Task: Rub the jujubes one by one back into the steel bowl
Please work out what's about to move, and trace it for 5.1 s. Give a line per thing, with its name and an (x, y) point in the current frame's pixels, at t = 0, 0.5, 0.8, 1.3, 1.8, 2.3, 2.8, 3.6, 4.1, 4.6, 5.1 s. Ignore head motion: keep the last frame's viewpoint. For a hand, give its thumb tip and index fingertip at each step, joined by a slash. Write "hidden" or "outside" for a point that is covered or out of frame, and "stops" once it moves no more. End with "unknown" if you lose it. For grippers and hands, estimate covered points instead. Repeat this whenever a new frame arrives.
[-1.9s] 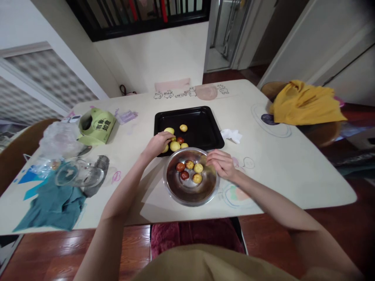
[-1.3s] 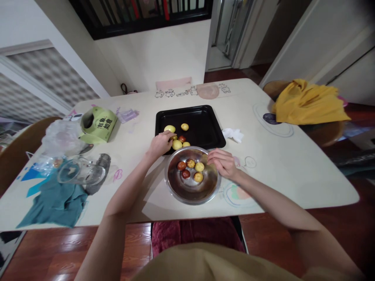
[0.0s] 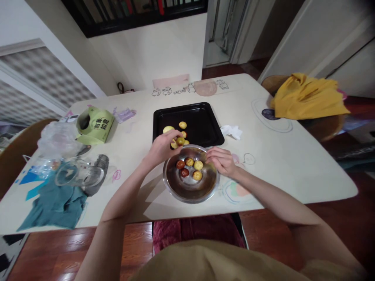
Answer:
mottled green-brown jujube: (180, 140) (192, 168) (193, 169) (192, 172) stops
red and yellow jujube: (183, 134) (183, 134) (183, 134) (183, 134) (183, 134) (180, 135) (177, 179) (190, 183) stops
yellow-green jujube: (186, 143) (186, 143) (186, 143) (186, 143) (186, 143) (186, 143) (186, 143) (186, 143) (187, 143) (191, 142) (183, 166)
left hand: (180, 146)/(183, 140) (190, 173)/(195, 170) (191, 174)/(196, 171) (194, 170)/(197, 169) (179, 161)/(181, 162) (175, 167)/(179, 169) (169, 166)/(175, 168) (169, 166)/(176, 168) (170, 167)/(176, 170) (169, 167)/(176, 169) (166, 168)/(174, 169)
right hand: (212, 159)/(205, 165) (212, 159)/(206, 166) (212, 159)/(206, 166) (212, 159)/(205, 166) (199, 140)/(196, 141) (188, 139)/(182, 139) (184, 182)/(175, 185) (184, 156)/(180, 156) (191, 145)/(183, 146) (194, 145)/(187, 143) (184, 172)/(177, 168)

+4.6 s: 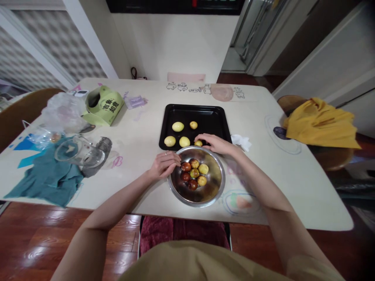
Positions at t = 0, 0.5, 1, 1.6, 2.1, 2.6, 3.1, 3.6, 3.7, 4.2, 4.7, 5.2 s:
pale yellow lemon: (169, 141) (169, 141) (169, 141) (169, 141) (169, 141) (169, 141) (169, 141) (169, 141) (169, 141) (170, 139) (167, 138) (188, 168)
yellow-green jujube: (199, 144) (191, 166) (183, 186) stops
yellow-brown jujube: (193, 125) (193, 125) (193, 125) (193, 125) (198, 128) (203, 180) (204, 191) stops
left hand: (176, 164)/(182, 168) (173, 165)/(180, 168) (172, 165)/(180, 166) (174, 164)/(182, 166) (174, 164)/(181, 167) (175, 165)/(181, 167) (184, 195)/(189, 194) (183, 185)/(189, 187) (180, 171)/(190, 170) (173, 142)/(173, 132) (171, 141)/(169, 129) (190, 180)/(195, 163)
right hand: (201, 147)/(195, 144) (191, 173)/(184, 168) (185, 191)/(178, 187) (196, 130)/(190, 122) (197, 132)/(193, 126) (202, 187)/(196, 176) (203, 194)/(199, 186) (210, 196)/(202, 186) (210, 197)/(203, 186) (206, 196)/(197, 186) (212, 194)/(202, 186) (212, 195)/(203, 187)

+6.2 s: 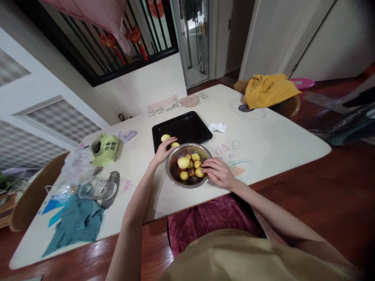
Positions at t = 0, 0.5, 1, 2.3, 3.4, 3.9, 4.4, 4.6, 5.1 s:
yellow lemon: (175, 145) (172, 139) (195, 159) stops
yellow lemon: (165, 137) (165, 137) (165, 137) (168, 138) (192, 169) stops
left hand: (177, 146)/(178, 141) (175, 141)/(174, 136) (201, 164)/(202, 156) (170, 141)/(170, 135) (194, 177)/(196, 164) (192, 177)/(200, 156) (194, 181)/(203, 156) (195, 177)/(201, 155) (194, 178)/(195, 149)
right hand: (208, 173)/(200, 172) (208, 173)/(201, 173) (208, 174)/(200, 173) (208, 173)/(200, 173) (208, 173)/(201, 173) (208, 174)/(201, 173) (208, 174)/(201, 173) (208, 173)/(201, 173) (216, 169)/(205, 168)

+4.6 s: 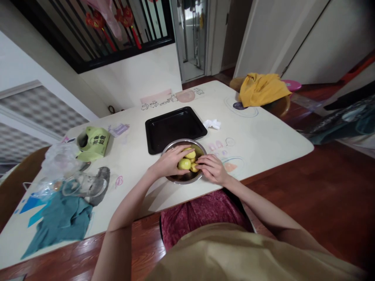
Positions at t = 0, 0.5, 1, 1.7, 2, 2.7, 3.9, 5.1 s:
steel bowl: (184, 161) (184, 161) (184, 161) (184, 161) (184, 161) (185, 161) (169, 126) (182, 120)
yellow lemon: (185, 164) (166, 141) stops
left hand: (188, 172)/(195, 151) (188, 174)/(190, 145) (155, 153)/(159, 148) (160, 157)/(166, 152) (159, 158)/(167, 152) (160, 159)/(167, 151) (169, 145)/(164, 133) (170, 146)/(168, 136)
right hand: (202, 169)/(195, 169) (210, 165)/(199, 164) (207, 160)/(198, 160) (207, 160)/(198, 159) (206, 158)/(199, 157) (200, 161)/(199, 163) (177, 116)/(177, 118) (187, 108)/(183, 107)

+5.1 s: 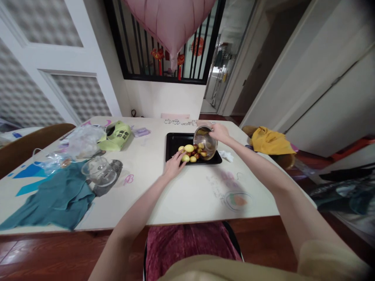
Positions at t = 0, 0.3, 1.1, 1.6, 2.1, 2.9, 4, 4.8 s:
steel bowl: (205, 143) (215, 143) (203, 186) stops
yellow-green jujube: (193, 188) (193, 188) (193, 188) (207, 156) (209, 152) (199, 180) (199, 174) (199, 174)
left hand: (186, 161)/(187, 152) (186, 161)/(187, 151) (180, 160)/(186, 154) (187, 159)/(194, 161) (189, 167)/(197, 165) stops
right hand: (211, 134)/(207, 133) (221, 134)/(217, 132) (205, 169)/(204, 170) (208, 161)/(202, 156) (210, 157)/(203, 153) (200, 184)/(195, 184) (207, 161)/(200, 162) (207, 161)/(200, 158)

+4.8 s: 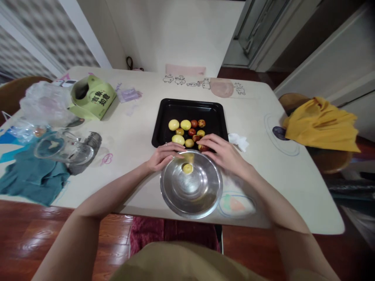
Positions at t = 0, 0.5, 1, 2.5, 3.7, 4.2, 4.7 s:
red and yellow jujube: (202, 147) (177, 178) (180, 175) stops
yellow-brown jujube: (200, 133) (200, 133) (200, 133) (208, 137) (199, 175) (186, 192) (186, 192)
left hand: (173, 157)/(185, 159) (172, 158)/(185, 160) (173, 158)/(184, 160) (173, 158)/(185, 160) (172, 156)/(185, 156) (175, 135)/(184, 135) (174, 133)/(182, 130)
right hand: (204, 151)/(195, 145) (184, 180)/(174, 183) (185, 174)/(175, 172) (207, 142)/(200, 136) (196, 166)/(193, 163) (218, 157)/(207, 157) (217, 158)/(207, 160)

